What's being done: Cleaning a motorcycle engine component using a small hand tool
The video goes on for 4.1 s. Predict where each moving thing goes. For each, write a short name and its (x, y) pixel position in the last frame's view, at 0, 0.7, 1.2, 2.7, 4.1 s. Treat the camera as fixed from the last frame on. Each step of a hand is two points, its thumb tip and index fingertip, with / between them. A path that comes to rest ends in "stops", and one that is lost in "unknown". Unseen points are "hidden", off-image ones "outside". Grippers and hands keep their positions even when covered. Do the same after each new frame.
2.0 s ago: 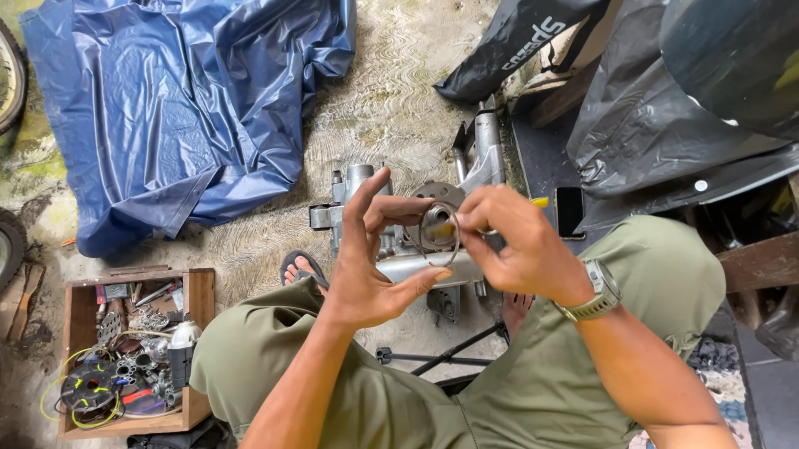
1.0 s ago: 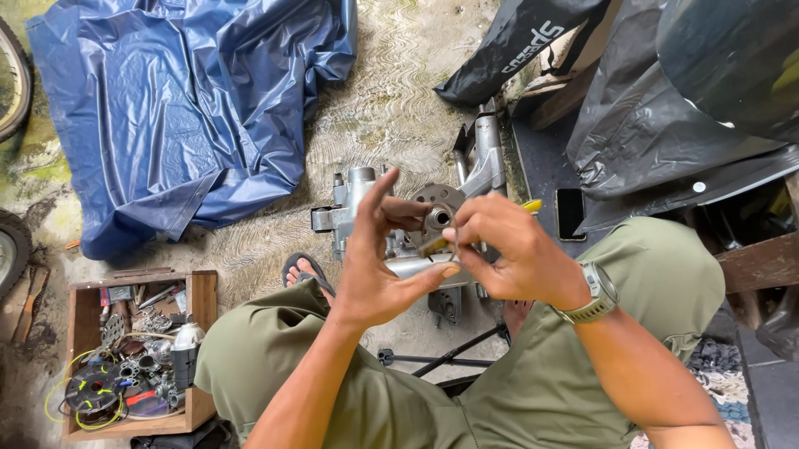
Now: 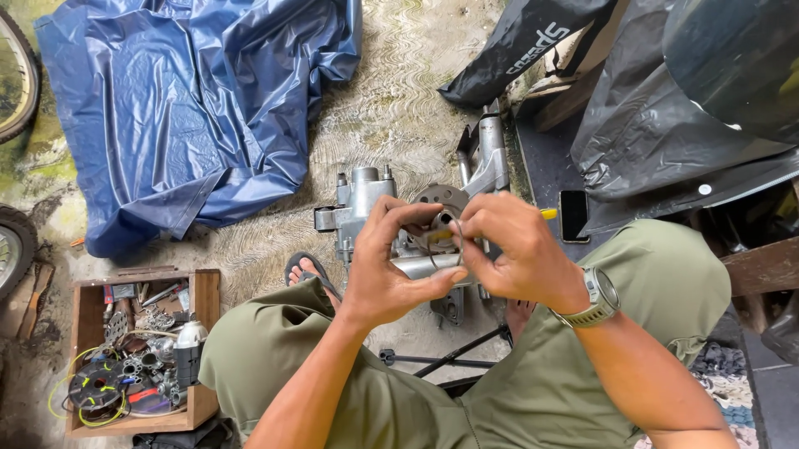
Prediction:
small yellow-handled wire brush: (492, 224) (493, 222) (500, 214) (493, 234) (489, 242)
left hand: (462, 268)/(435, 205) (465, 269)/(433, 207) (463, 262)/(428, 188) (452, 278)/(437, 202) (442, 288)/(433, 211)
right hand: (455, 236)/(463, 244) (454, 237)/(467, 244) (465, 222)/(462, 214) (456, 239)/(467, 251) (453, 248)/(467, 260)

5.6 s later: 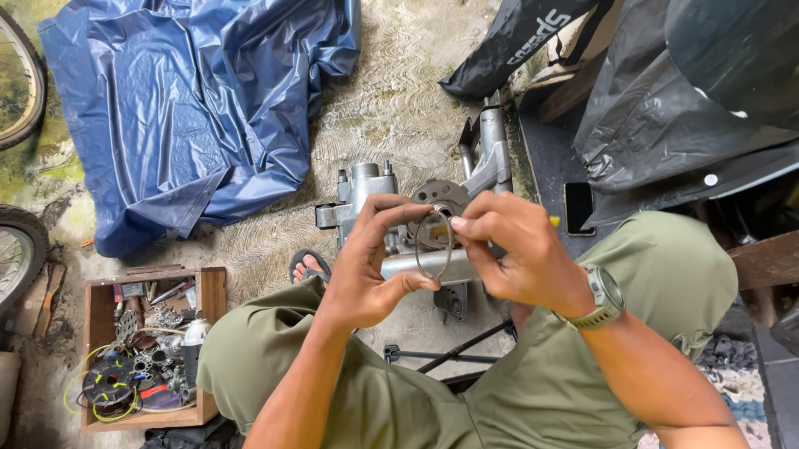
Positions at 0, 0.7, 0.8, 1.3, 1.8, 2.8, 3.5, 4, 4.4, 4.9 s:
thin metal ring: (433, 246) (435, 253) (435, 254) (439, 256) (440, 257) (436, 253) (442, 236) (441, 231) (439, 233) (430, 226)
left hand: (438, 284)/(428, 204) (437, 288)/(429, 207) (432, 290)/(426, 207) (437, 289)/(429, 213) (438, 288)/(428, 214) (431, 278)/(425, 217) (456, 278)/(427, 200) (462, 263)/(421, 211) (459, 263)/(415, 224) (449, 252)/(410, 228)
right hand: (461, 232)/(465, 241) (452, 245)/(460, 254) (459, 245)/(469, 250) (457, 241)/(470, 248) (457, 241)/(469, 250) (456, 227)/(466, 234) (451, 235)/(460, 242) (454, 226)/(465, 237) (453, 224)/(462, 235) (446, 220)/(454, 227)

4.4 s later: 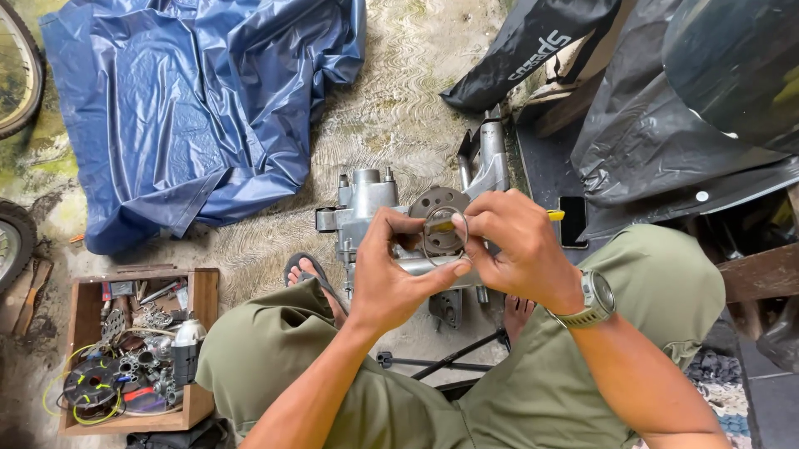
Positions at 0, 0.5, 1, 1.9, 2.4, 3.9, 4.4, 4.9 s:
thin metal ring: (446, 237) (436, 230) (441, 221) (448, 219) (435, 216) (426, 211) (437, 219) (460, 225)
small yellow-handled wire brush: (496, 221) (493, 219) (495, 217) (497, 215) (478, 222) (485, 223) (498, 218) (506, 221)
left hand: (465, 267)/(422, 228) (454, 256)/(415, 232) (459, 256)/(422, 230) (460, 256)/(403, 185) (455, 245)/(379, 183) (397, 210)/(422, 174) (454, 242)/(427, 191) (473, 261)/(447, 193)
right hand: (459, 229)/(468, 240) (452, 225)/(461, 232) (459, 215)/(441, 192) (466, 212)/(452, 178) (440, 230)/(447, 225) (453, 225)/(455, 224) (460, 210)/(446, 183) (479, 213)/(463, 186)

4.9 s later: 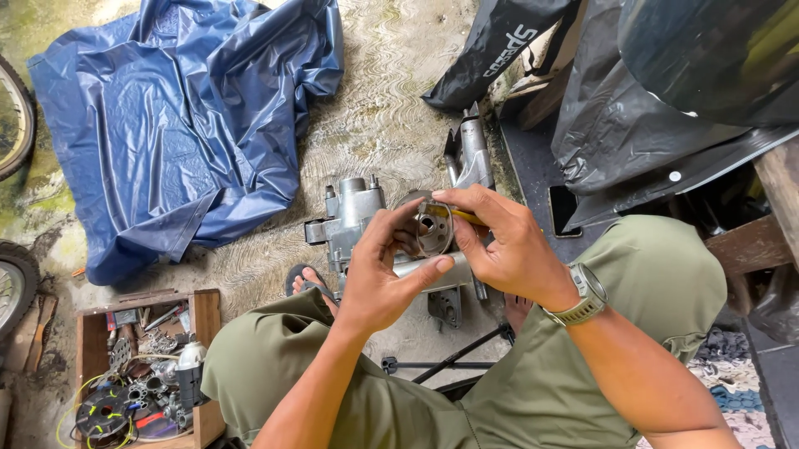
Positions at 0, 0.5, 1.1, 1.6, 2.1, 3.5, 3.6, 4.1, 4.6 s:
thin metal ring: (433, 228) (425, 224) (421, 228) (423, 230) (423, 228) (410, 219) (407, 224) (409, 217) (404, 214)
small yellow-handled wire brush: (477, 221) (480, 223) (470, 232) (478, 228) (478, 222) (467, 207) (452, 221) (462, 207) (464, 196)
left hand: (450, 263)/(419, 198) (439, 255)/(411, 216) (441, 257)/(405, 223) (443, 258)/(406, 231) (442, 254)/(407, 232) (420, 243)/(386, 227) (429, 247)/(396, 231) (425, 238)/(391, 225) (426, 239)/(390, 225)
right hand: (451, 215)/(431, 190) (441, 223)/(450, 229) (429, 243)/(442, 249) (438, 232)/(448, 244) (438, 221)/(451, 233) (427, 209)/(440, 216) (413, 233)/(427, 234) (425, 210)/(435, 215) (430, 195)/(441, 201)

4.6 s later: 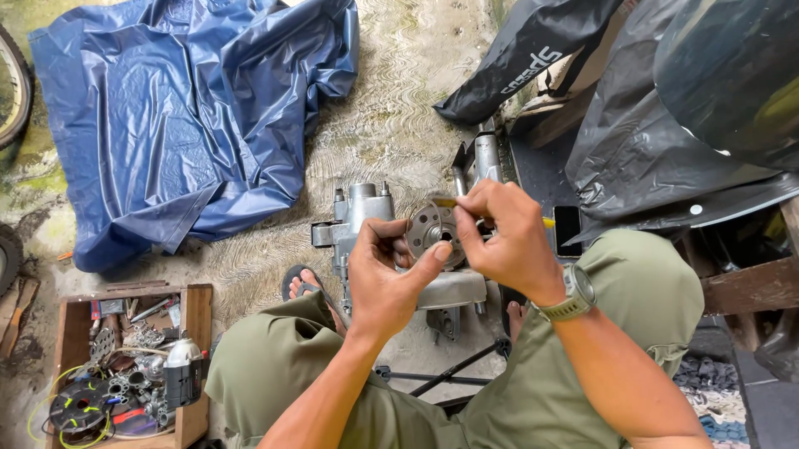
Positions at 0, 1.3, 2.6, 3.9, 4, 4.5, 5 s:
thin metal ring: (426, 224) (430, 230) (423, 231) (432, 222) (438, 223) (443, 243) (442, 238)
small yellow-handled wire brush: (489, 212) (474, 223) (473, 228) (489, 216) (492, 212) (492, 218) (495, 210)
left hand: (447, 251)/(408, 234) (453, 254)/(410, 236) (441, 248)/(407, 236) (455, 247)/(406, 198) (463, 256)/(411, 200) (412, 223)/(465, 223) (415, 230)/(450, 201)
right hand: (455, 207)/(465, 214) (441, 231)/(451, 237) (433, 234)/(443, 239) (465, 215)/(465, 212) (466, 211)/(468, 211) (465, 223)/(468, 228) (484, 215)/(491, 192)

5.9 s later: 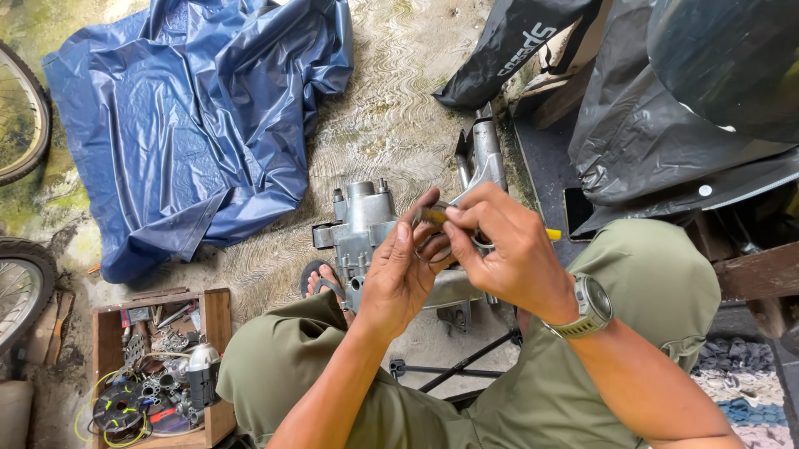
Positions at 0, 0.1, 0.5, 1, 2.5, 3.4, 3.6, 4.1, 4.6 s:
small yellow-handled wire brush: (487, 224) (486, 227) (486, 233) (486, 240) (479, 242) (474, 250) (479, 248) (482, 248) (485, 249)
left hand: (405, 230)/(430, 197) (404, 231)/(428, 196) (398, 230)/(429, 198) (393, 230)/(430, 200) (404, 239)/(431, 198) (401, 242)/(424, 197) (392, 241)/(414, 192) (396, 245)/(417, 194) (398, 249)/(415, 196)
right hand: (445, 226)/(454, 230) (446, 225)/(451, 231) (448, 226)/(456, 234) (443, 231)/(454, 234) (441, 229)/(445, 240) (431, 244)/(441, 247) (440, 237)/(448, 244) (445, 237)/(453, 243) (451, 238)/(454, 239)

